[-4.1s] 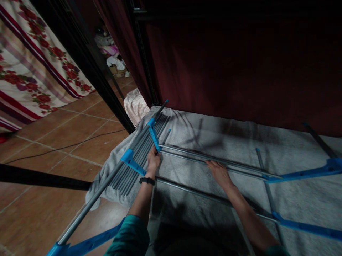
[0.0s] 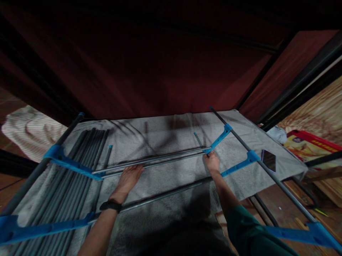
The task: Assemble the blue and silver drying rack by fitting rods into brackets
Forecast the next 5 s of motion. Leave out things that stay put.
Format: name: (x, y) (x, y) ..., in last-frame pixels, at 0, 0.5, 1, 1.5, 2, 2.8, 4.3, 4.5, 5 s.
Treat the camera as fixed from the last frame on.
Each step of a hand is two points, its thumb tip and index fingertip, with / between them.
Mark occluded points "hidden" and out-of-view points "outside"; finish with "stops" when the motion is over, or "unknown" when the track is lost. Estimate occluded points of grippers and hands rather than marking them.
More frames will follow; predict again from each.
silver metal rod: (157, 164) (157, 164) (159, 168) (159, 173) (149, 173) (152, 175) (152, 180) (153, 182) (151, 175)
silver metal rod: (157, 159) (157, 159) (157, 159) (157, 159) (157, 159) (157, 159) (156, 167) (157, 168) (160, 168)
rack side frame with blue brackets: (238, 166) (237, 167) (238, 167) (237, 168) (238, 167) (242, 168) (232, 174) stops
left hand: (143, 170)/(143, 168) (143, 170)/(143, 169) (144, 175)/(145, 175) (146, 182)/(144, 179) (139, 180)/(137, 176) (129, 174)/(135, 164) (126, 178)/(132, 164) (127, 181)/(131, 168) (122, 182)/(126, 165)
right hand: (207, 155)/(208, 155) (206, 155)/(207, 155) (206, 156)/(208, 155) (206, 156)/(208, 155) (207, 156)/(207, 154) (208, 155)/(208, 155) (190, 164)/(188, 162) (186, 164)/(185, 162) (192, 159)/(189, 158)

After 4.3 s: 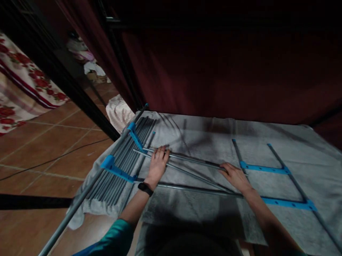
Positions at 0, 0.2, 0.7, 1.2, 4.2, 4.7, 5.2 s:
silver metal rod: (182, 171) (183, 172) (182, 166) (208, 175) (224, 127) (217, 127) (205, 126)
silver metal rod: (193, 160) (195, 160) (199, 162) (224, 164) (221, 126) (214, 127) (202, 126)
left hand: (163, 160)/(169, 151) (164, 163)/(168, 154) (160, 162)/(165, 150) (192, 167)/(196, 160) unknown
right hand: (221, 170)/(220, 169) (217, 169)/(216, 167) (226, 167)/(221, 165) (245, 167)/(240, 165) (209, 136)/(208, 132) (205, 133)/(204, 130) (197, 135)/(196, 131)

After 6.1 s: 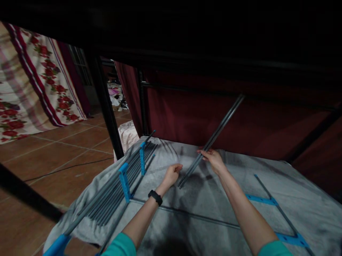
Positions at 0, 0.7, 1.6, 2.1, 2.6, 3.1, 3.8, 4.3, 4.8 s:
silver metal rod: (209, 146) (198, 169) (191, 170) (186, 179) (177, 182) (179, 185) (177, 187) (176, 185) (177, 182)
silver metal rod: (208, 144) (197, 166) (194, 165) stops
rack side frame with blue brackets: (281, 237) (281, 237) (281, 237) (281, 237) (267, 233) (281, 229) (270, 219) (267, 217) (259, 214)
left hand: (182, 168)/(183, 168) (159, 180)/(162, 174) (165, 174)/(168, 168) (169, 180)/(174, 179) (168, 184)/(170, 182) (172, 187)/(173, 186) (169, 188)/(172, 185) (170, 186)/(172, 184) (176, 185)/(179, 183)
right hand: (200, 150)/(200, 149) (197, 166)/(200, 167) (191, 168)/(193, 169) (208, 185)/(206, 184) (292, 227)/(294, 225) (308, 213)/(305, 208) (284, 194)/(284, 186) (280, 192)/(279, 184) (262, 191)/(263, 179)

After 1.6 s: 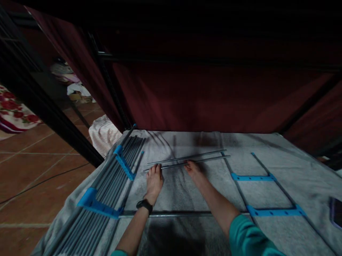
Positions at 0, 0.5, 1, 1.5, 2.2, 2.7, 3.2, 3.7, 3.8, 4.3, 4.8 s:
silver metal rod: (187, 164) (183, 174) (174, 179) (176, 182) (174, 186) (173, 185) (173, 182) (175, 180) (174, 180) (175, 182) (175, 185)
rack side frame with blue brackets: (275, 212) (275, 212) (267, 209) (284, 209) (282, 212) (280, 212) (275, 214) (287, 212) (295, 207) (292, 210) (292, 209)
left hand: (158, 174)/(160, 166) (164, 180)/(169, 177) (164, 184)/(166, 181) (168, 187)/(169, 185) (165, 190)/(168, 186) (165, 188)/(168, 184) (172, 186)/(175, 182) (171, 183)/(175, 179) (171, 183)/(175, 180) (172, 186)/(176, 181) (171, 190)/(176, 185)
right hand: (187, 161)/(189, 162) (208, 178)/(206, 176) (290, 201)/(291, 197) (310, 189)/(305, 184) (296, 181)/(293, 171) (293, 181)/(289, 170) (274, 183)/(274, 168) (244, 175)/(248, 176) (241, 174)/(247, 174) (240, 176)/(243, 175) (237, 176)/(241, 175)

